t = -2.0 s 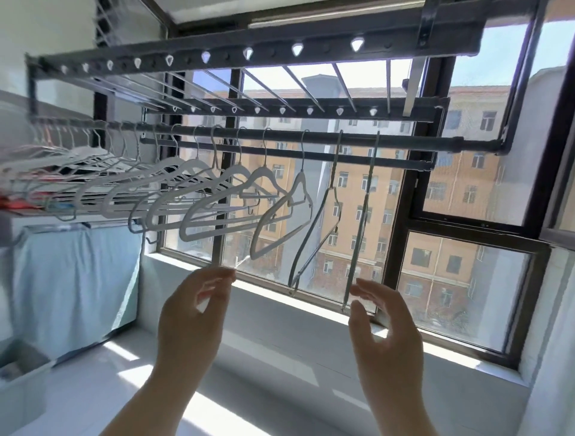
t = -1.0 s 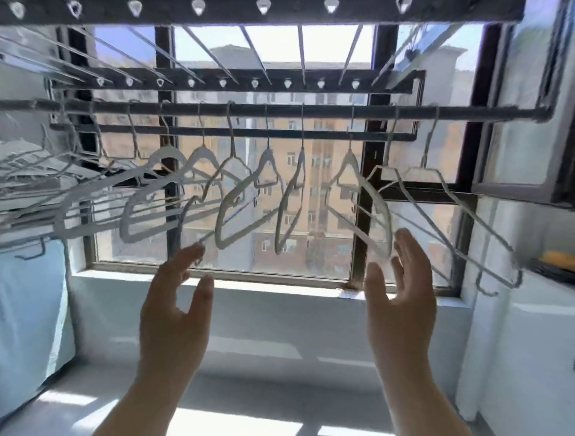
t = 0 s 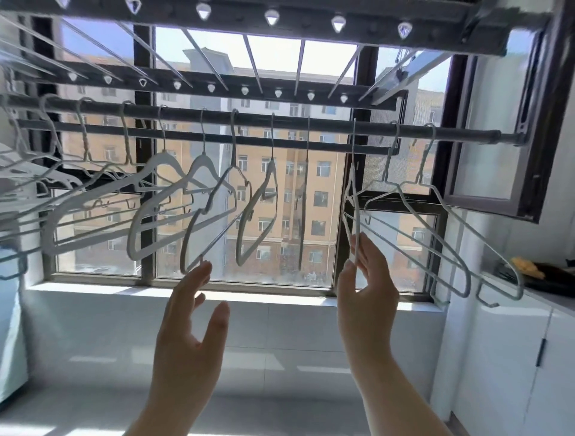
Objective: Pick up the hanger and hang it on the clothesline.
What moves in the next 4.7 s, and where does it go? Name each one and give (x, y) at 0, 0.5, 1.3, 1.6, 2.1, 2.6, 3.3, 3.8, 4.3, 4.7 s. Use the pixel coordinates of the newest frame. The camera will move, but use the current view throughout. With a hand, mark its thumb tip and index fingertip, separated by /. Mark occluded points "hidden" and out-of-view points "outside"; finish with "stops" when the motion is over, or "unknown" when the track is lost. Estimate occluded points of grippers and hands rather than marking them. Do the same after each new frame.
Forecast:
white plastic hanger: (352, 216) (351, 216) (351, 216) (353, 215) (341, 216) (340, 211) (359, 214) (357, 212) (349, 218) (344, 214)
left hand: (229, 314)/(223, 266) (218, 321)/(212, 270) (191, 343)/(189, 289) (197, 340)/(198, 287) (195, 350)/(195, 290) (262, 300)/(274, 245) (419, 244)/(376, 200) (397, 240)/(370, 208) (379, 241)/(363, 209) (404, 260)/(379, 218)
right hand: (349, 262)/(351, 230) (355, 267)/(369, 228) (382, 246)/(410, 219) (375, 257)/(374, 222) (324, 261)/(332, 227) (356, 240)/(367, 203) (349, 126)/(346, 103) (350, 130)/(341, 117) (349, 133)/(340, 117) (348, 130)/(345, 103)

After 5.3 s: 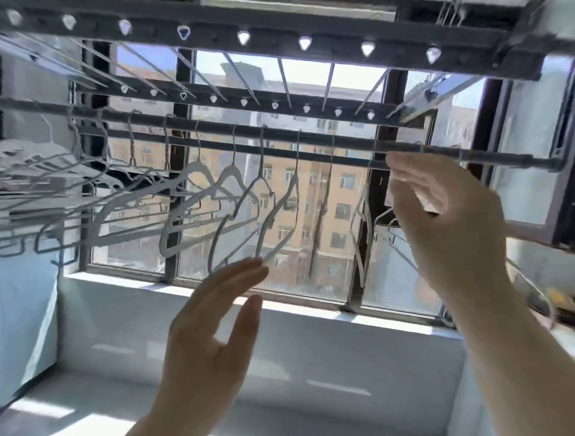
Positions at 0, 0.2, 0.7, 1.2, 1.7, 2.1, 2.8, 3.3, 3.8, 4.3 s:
left hand: (262, 291)/(274, 256) (195, 287)/(206, 252) (209, 274)/(204, 243) (218, 266)/(218, 242) (224, 259)/(229, 239) (226, 264)/(224, 238) (80, 258)/(88, 234) (96, 236)/(88, 192) (114, 246)/(101, 210) (136, 245)/(137, 212)
right hand: (382, 180)/(377, 149) (337, 290)/(324, 261) (246, 282)/(266, 243) (243, 258)/(253, 226) (249, 261)/(258, 230) (255, 270)/(267, 235) (160, 282)/(150, 241) (120, 252)/(144, 218) (155, 238)/(169, 210) (185, 241)/(193, 212)

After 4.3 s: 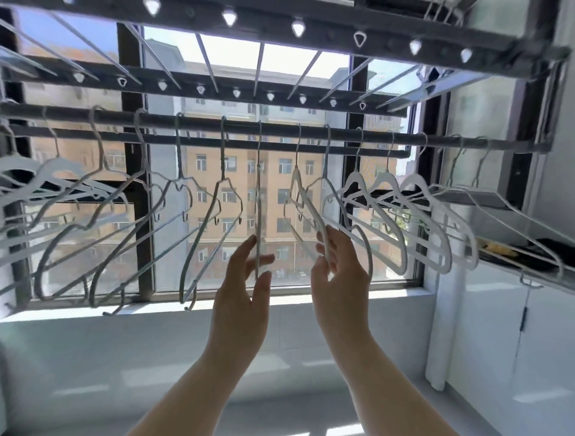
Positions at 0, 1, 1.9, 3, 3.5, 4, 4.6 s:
left hand: (266, 270)/(258, 234) (284, 272)/(281, 238) (296, 274)/(274, 234) outside (13, 357)/(30, 299) (25, 363)/(39, 300) outside
right hand: (320, 257)/(318, 225) (342, 259)/(336, 227) (337, 265)/(342, 231) (99, 317)/(167, 248) (205, 294)/(209, 261) (163, 297)/(182, 253) (110, 282)/(118, 244)

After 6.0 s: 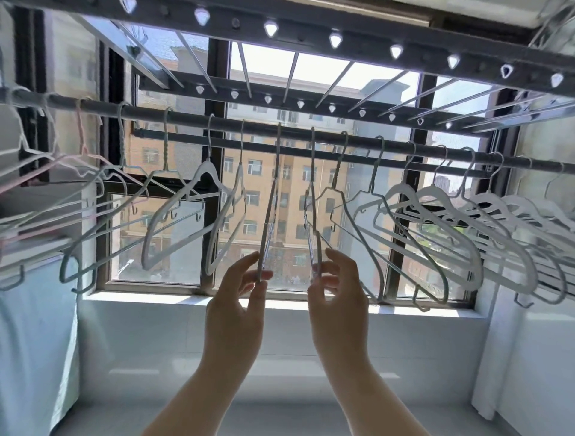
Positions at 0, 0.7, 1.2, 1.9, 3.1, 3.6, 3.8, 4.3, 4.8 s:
gray metal hanger: (269, 229) (274, 231) (258, 235) (266, 231) (272, 232) stops
left hand: (265, 279)/(269, 259) (288, 284)/(281, 261) (174, 286)/(172, 244) (224, 269)/(223, 243) (179, 304)/(178, 271) outside outside (66, 279)/(66, 238) (77, 270)/(79, 232)
right hand: (316, 274)/(318, 247) (316, 277)/(328, 254) (270, 276)/(281, 241) (273, 272)/(273, 232) (255, 292)/(265, 249) (131, 291)/(143, 255) (84, 280)/(120, 235) (125, 255)/(148, 223) (145, 260)/(156, 225)

